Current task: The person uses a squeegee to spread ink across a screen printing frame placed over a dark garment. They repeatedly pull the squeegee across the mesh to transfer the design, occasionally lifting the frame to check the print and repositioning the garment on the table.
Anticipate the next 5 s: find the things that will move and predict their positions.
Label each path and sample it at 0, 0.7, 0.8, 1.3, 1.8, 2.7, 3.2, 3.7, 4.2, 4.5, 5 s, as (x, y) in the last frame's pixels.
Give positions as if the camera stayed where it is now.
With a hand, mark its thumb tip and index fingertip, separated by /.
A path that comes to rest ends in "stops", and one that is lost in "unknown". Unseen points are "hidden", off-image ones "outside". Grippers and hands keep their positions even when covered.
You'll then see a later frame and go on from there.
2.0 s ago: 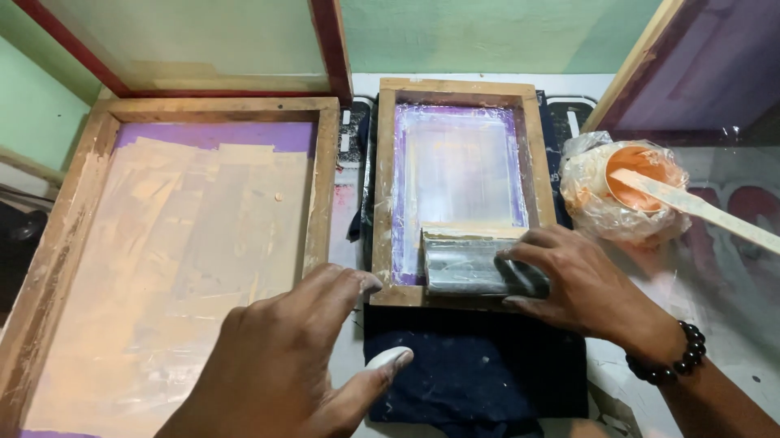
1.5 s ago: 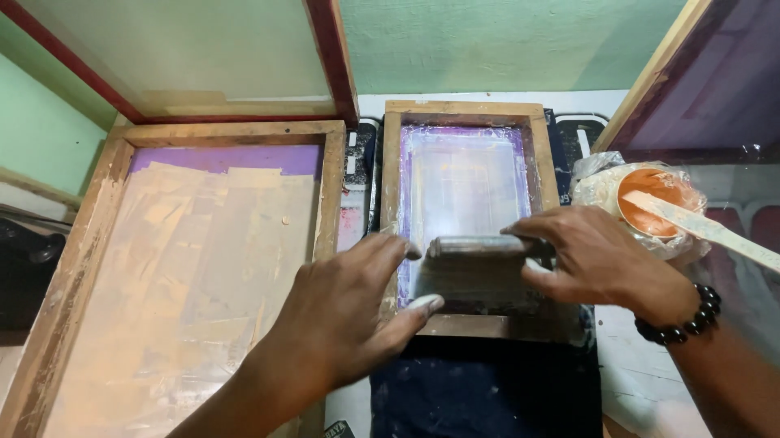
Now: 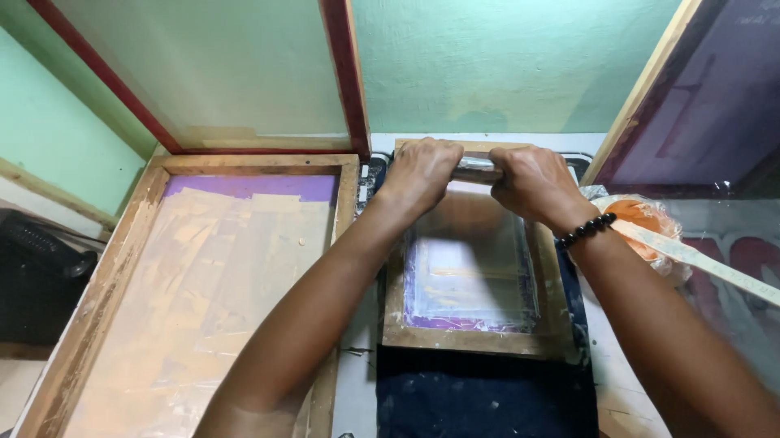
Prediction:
metal-handled squeegee: (475, 183) (479, 277) (481, 284) (484, 198) (464, 214) (465, 190) (465, 227) (478, 187) (470, 263) (482, 194) (469, 197)
left hand: (443, 178)/(449, 171) (452, 264)/(450, 267) (451, 273)/(450, 275) (443, 202)/(452, 194) (434, 226)/(441, 216) (446, 190)/(444, 173) (448, 231)/(442, 220) (454, 190)/(456, 180) (444, 260)/(450, 258) (443, 201)/(461, 185) (446, 198)/(446, 192)
right hand: (495, 194)/(497, 181) (501, 277)/(502, 268) (500, 289)/(503, 277) (494, 222)/(512, 212) (486, 223)/(480, 210) (472, 199)/(484, 179) (471, 244)/(491, 233) (487, 199)/(499, 191) (487, 270)/(481, 259) (494, 214)/(503, 199) (468, 209)/(492, 197)

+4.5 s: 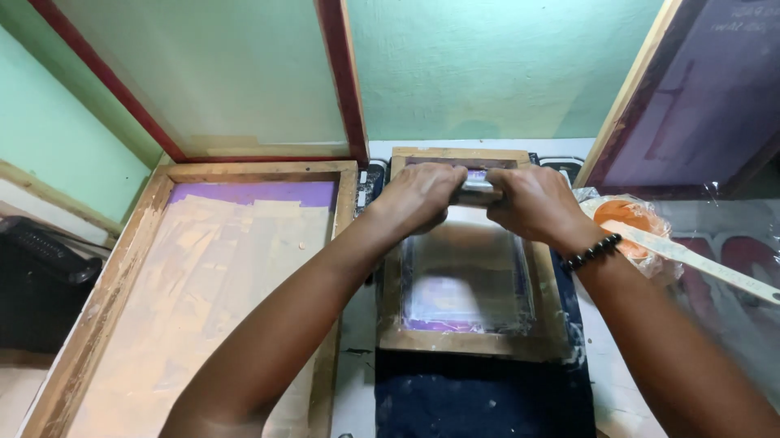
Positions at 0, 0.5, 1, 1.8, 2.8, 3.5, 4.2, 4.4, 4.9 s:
metal-handled squeegee: (475, 196) (463, 200) (474, 252) (465, 236) (465, 186) (463, 203) (475, 242) (479, 205) (530, 216)
left hand: (437, 203)/(455, 188) (441, 201)/(441, 195) (446, 243)/(448, 237) (440, 244)/(442, 226) (435, 194)/(445, 172) (446, 205)/(444, 195) (454, 247)/(453, 231) (458, 216)/(450, 181) (462, 357)/(474, 354)
right hand: (487, 214)/(495, 201) (463, 212)/(485, 199) (476, 256)/(492, 247) (486, 235)/(486, 230) (480, 192)/(483, 180) (462, 215)/(478, 199) (473, 260)/(494, 244) (493, 231)/(509, 218) (523, 221)/(533, 219)

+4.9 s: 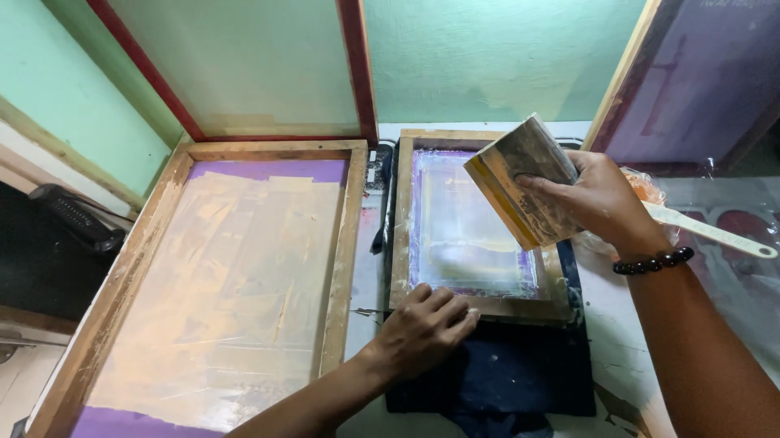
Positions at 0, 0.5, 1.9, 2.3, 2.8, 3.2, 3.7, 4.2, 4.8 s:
metal-handled squeegee: (528, 183) (535, 178) (485, 213) (471, 278) (468, 275) (479, 241) stops
dark navy garment: (494, 361) (494, 361) (494, 361) (494, 361) (494, 361) (481, 345) (478, 339) (475, 318) (476, 318)
left hand: (462, 313)/(474, 310) (467, 297)/(473, 296) (501, 401)/(524, 388) (483, 366)/(496, 365) (416, 249)/(418, 235) (375, 174)/(380, 164) (383, 158)/(384, 164) (381, 143)/(383, 150) (382, 152)/(380, 156)
right hand: (521, 181)/(530, 182) (530, 177)/(540, 177) (502, 229)/(502, 211) (477, 311)/(479, 273) (494, 285)/(494, 283) (548, 158)/(542, 152) (540, 144)/(535, 140) (541, 128)/(540, 125) (542, 129)/(544, 131)

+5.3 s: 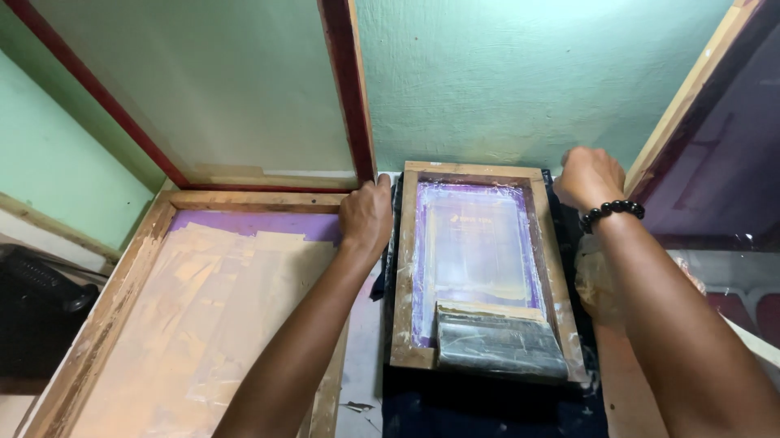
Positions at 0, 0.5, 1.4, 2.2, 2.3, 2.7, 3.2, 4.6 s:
metal-handled squeegee: (497, 341) (479, 357) (498, 219) (471, 287) (472, 302) (504, 265) (474, 236) (463, 216)
dark navy garment: (492, 406) outside stops
left hand: (375, 201)/(381, 188) (360, 314)/(433, 252) (455, 404)/(468, 382) (471, 417)/(476, 413) (469, 416)/(473, 414) (471, 419)/(468, 424) (484, 404)/(493, 379) (450, 197)/(452, 202)
right hand: (563, 180)/(562, 173) (497, 394)/(493, 337) (516, 236)/(528, 216) (501, 281)/(490, 273) (500, 299)/(487, 292) (524, 278)/(515, 258) (486, 229)/(487, 228) (464, 213)/(477, 204)

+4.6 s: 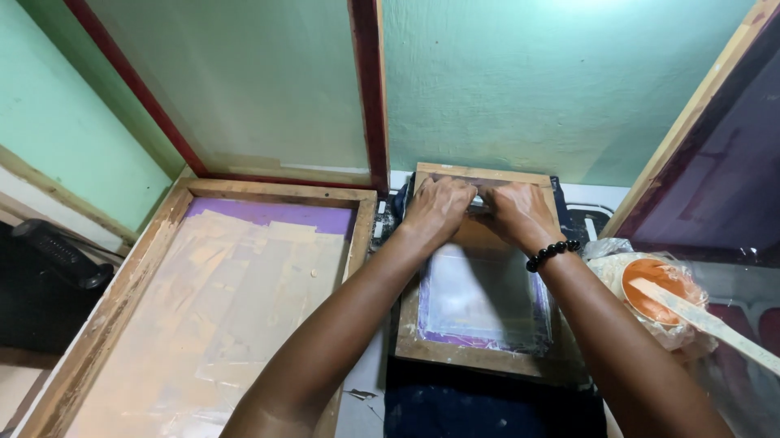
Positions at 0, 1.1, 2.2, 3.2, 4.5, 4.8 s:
metal-handled squeegee: (478, 217) (495, 256) (494, 234) (492, 286) (481, 209) (482, 225)
left hand: (465, 199)/(467, 204) (467, 243)/(479, 241) (464, 225)/(471, 223) (463, 271)/(467, 273) (456, 194)/(464, 192) (454, 211)/(463, 213)
right hand: (478, 215)/(491, 206) (492, 267)/(509, 251) (512, 246)/(509, 231) (500, 296)/(511, 282) (492, 218)/(498, 203) (489, 230)/(500, 220)

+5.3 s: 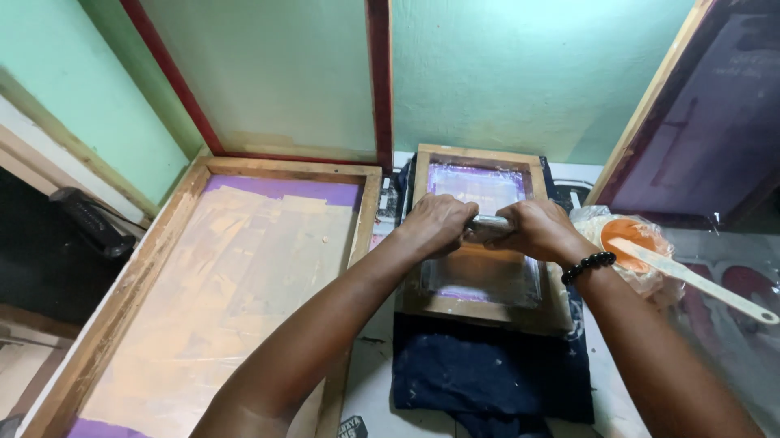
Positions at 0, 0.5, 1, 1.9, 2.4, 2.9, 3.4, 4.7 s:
metal-handled squeegee: (487, 235) (482, 209) (485, 245) (480, 220) (494, 193) (480, 247) (482, 180) (483, 214)
left hand: (461, 234)/(464, 225) (461, 209)/(466, 198) (457, 238)/(465, 228) (453, 219)/(457, 210) (469, 195)/(474, 187) (456, 237)/(460, 237) (453, 179)/(463, 172) (457, 211)/(461, 208)
right hand: (493, 248)/(502, 239) (498, 213)/(497, 206) (506, 250)/(504, 239) (486, 230)/(498, 218) (502, 208)/(509, 198) (498, 250)/(497, 240) (497, 195)/(499, 180) (503, 228)/(504, 217)

